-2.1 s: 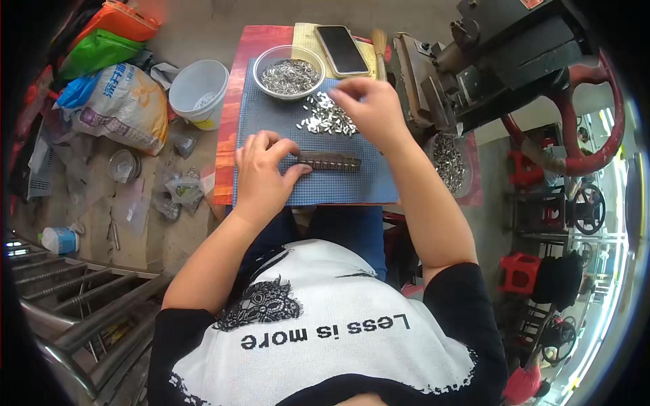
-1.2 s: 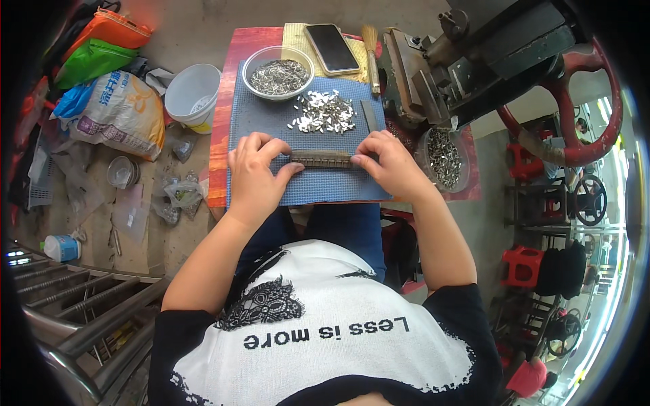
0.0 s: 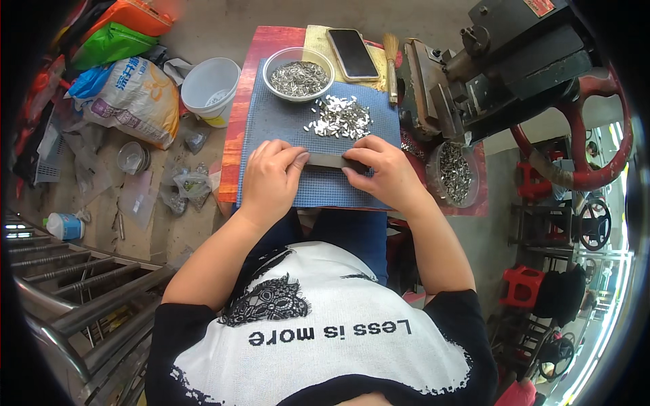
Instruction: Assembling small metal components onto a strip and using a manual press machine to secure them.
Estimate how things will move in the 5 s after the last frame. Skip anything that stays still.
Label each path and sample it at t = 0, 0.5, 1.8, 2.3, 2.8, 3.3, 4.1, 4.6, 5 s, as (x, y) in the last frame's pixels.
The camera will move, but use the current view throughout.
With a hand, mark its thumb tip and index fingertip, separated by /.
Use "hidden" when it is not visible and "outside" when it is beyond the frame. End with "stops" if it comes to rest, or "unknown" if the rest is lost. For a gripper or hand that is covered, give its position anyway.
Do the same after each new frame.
slotted dark metal jig bar: (333, 165) (328, 169) (448, 105) (446, 99) (443, 88) (449, 106) (462, 163) (471, 162) (347, 159)
flat gray metal strip: (328, 159) (325, 165) (440, 105) (439, 99) (438, 87) (443, 106) (469, 164) (382, 143) (386, 123)
steel sliding press carriage: (431, 89) (431, 89) (431, 89) (429, 80) (433, 74) (432, 85) stops
left hand: (305, 156)/(303, 154) (309, 174)/(301, 160) (445, 143)/(432, 66) (447, 136)/(427, 55) (446, 113)/(427, 40) (447, 142)/(423, 62) (448, 191)/(483, 123) (373, 167)/(377, 116) (329, 120)/(326, 112)
right hand: (349, 172)/(348, 157) (344, 176)/(345, 160) (471, 106)/(468, 115) (576, 166)/(592, 186) (579, 160)/(588, 174) (569, 164)/(579, 179) (472, 164)/(471, 162) (477, 151)/(464, 149) (349, 173)/(353, 150)

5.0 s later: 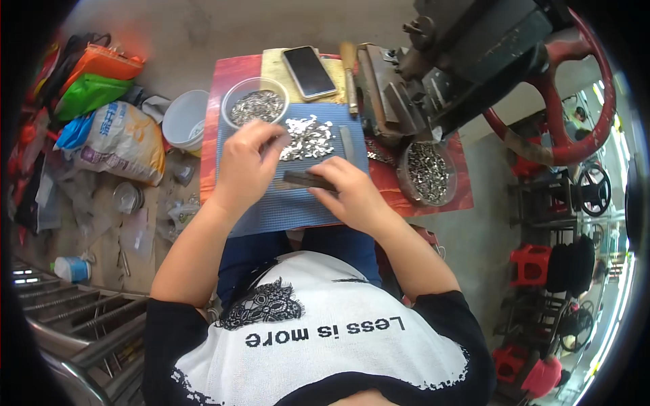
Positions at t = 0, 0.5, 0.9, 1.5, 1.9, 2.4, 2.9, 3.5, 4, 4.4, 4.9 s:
slotted dark metal jig bar: (310, 181) (285, 189) stops
left hand: (286, 147)/(282, 139) (273, 179)/(271, 169) (282, 162)/(280, 156) (272, 191)/(270, 184) (269, 187)/(271, 179) (269, 158)/(267, 153) (280, 188)/(277, 180) (275, 160)/(274, 156) (280, 173)/(277, 170) (285, 189)/(284, 182) (273, 154)/(272, 148)
right hand: (315, 192)/(315, 170) (304, 161)/(306, 154) (312, 162)/(314, 157) (323, 189)/(324, 183) (312, 158)/(315, 152) (320, 174)/(320, 162) (314, 189)/(309, 183) (300, 160)/(304, 155) (306, 179)/(304, 169) (309, 191)/(308, 184) (307, 156)/(308, 149)

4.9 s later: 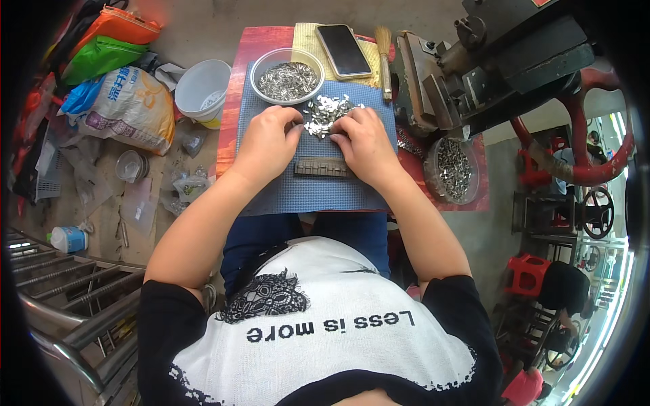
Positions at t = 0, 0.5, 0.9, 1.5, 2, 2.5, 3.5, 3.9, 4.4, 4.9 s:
left hand: (301, 129)/(300, 123) (302, 133)/(300, 128) (299, 142)/(296, 137) (344, 168)/(342, 160) (324, 167)/(324, 157) (310, 176)/(309, 162) (295, 85)/(299, 78) (292, 83)/(295, 75) (280, 80)/(282, 67) (296, 89)/(299, 77)
right hand: (336, 136)/(337, 130) (326, 169)/(328, 163) (333, 142)/(333, 137) (359, 155)/(360, 148) (359, 153)/(362, 147) (332, 165)/(346, 156) (329, 116)/(341, 114) (294, 71)/(303, 77) (294, 66)/(307, 69) (320, 70)/(328, 69)

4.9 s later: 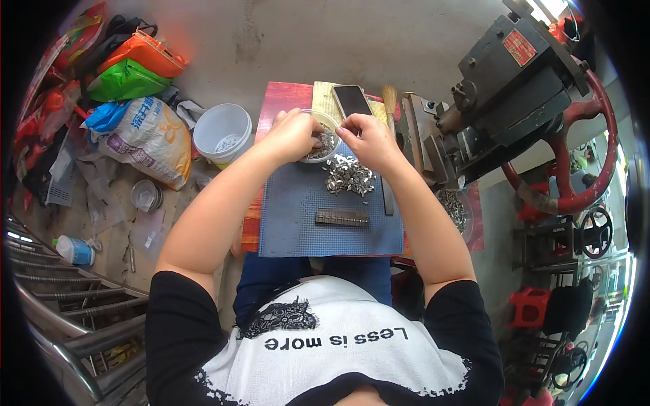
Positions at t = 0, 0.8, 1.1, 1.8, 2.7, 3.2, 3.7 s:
slotted dark metal jig bar: (342, 218) (342, 218) (342, 218) (342, 218) (342, 218) (342, 218) (323, 215)
left hand: (316, 147)/(319, 135) (320, 140)/(324, 134) (318, 138)/(322, 129) (314, 131)/(315, 123) (314, 137)/(303, 129) (308, 155)/(300, 145) (324, 221)/(313, 209)
right hand: (338, 131)/(344, 130) (318, 128)/(324, 131) (314, 128)/(323, 130) (313, 121)/(315, 122) (311, 124)/(314, 129) (319, 155)/(324, 159) (322, 207)/(327, 200)

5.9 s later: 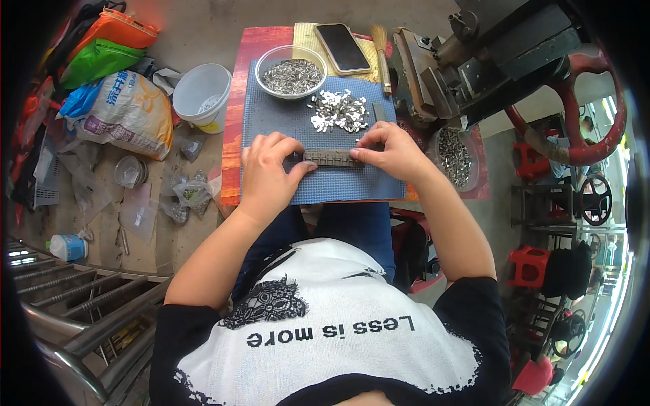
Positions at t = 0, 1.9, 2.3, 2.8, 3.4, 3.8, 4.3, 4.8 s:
slotted dark metal jig bar: (329, 158) (331, 160) (333, 158) (327, 161) (330, 166) (444, 90) (441, 95) (437, 95)
flat gray metal strip: (380, 114) (379, 118) (361, 134) (325, 155) (327, 163) (440, 90) (438, 95) (435, 95)
left hand: (310, 166)/(299, 157) (312, 168)/(301, 158) (298, 156)/(294, 149) (306, 159)/(298, 154) (307, 171)/(300, 156) (422, 127)/(403, 57) (443, 125)/(422, 54) (444, 126)/(424, 50)
right hand: (357, 157)/(361, 153) (370, 123)/(386, 122) (372, 150)/(375, 135) (347, 167)/(345, 152) (344, 174)/(343, 158) (445, 101)/(452, 98) (459, 88)/(458, 89) (448, 87)/(445, 91)

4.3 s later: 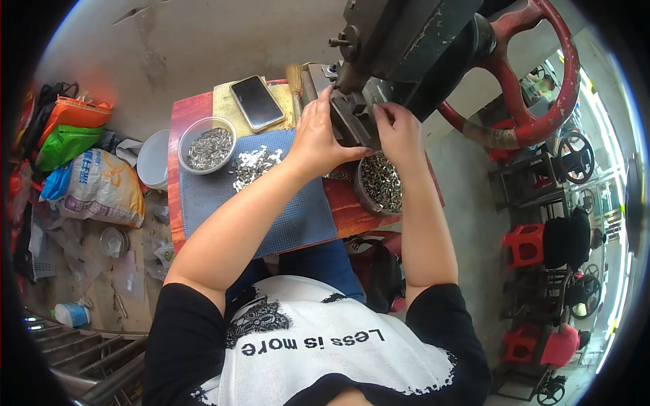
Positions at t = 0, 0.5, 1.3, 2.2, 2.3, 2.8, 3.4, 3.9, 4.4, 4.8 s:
slotted dark metal jig bar: (355, 122) (353, 123) (347, 114) (347, 114) (350, 121) (348, 121) (370, 129) (400, 161) (400, 166) (403, 172)
flat gray metal strip: (348, 125) (347, 125) (340, 118) (341, 116) (343, 124) (342, 123) (363, 131) (391, 162) (361, 166) (335, 164)
left hand: (363, 153)/(325, 86) (365, 153)/(324, 82) (360, 144)/(315, 73) (357, 143)/(316, 72) (359, 152)/(316, 78) (361, 154)/(314, 79) (376, 162)/(345, 75) (391, 190)/(381, 99) (364, 217)/(354, 116) (344, 202)/(322, 116)
right hand: (371, 108)/(375, 108) (363, 110)/(365, 113) (530, 109)/(551, 118) (515, 118)/(522, 120) (514, 119)/(522, 121) (422, 115)/(435, 109) (381, 119)/(376, 118) (407, 153)/(388, 155) (412, 158)/(389, 163) (415, 164)/(394, 169)

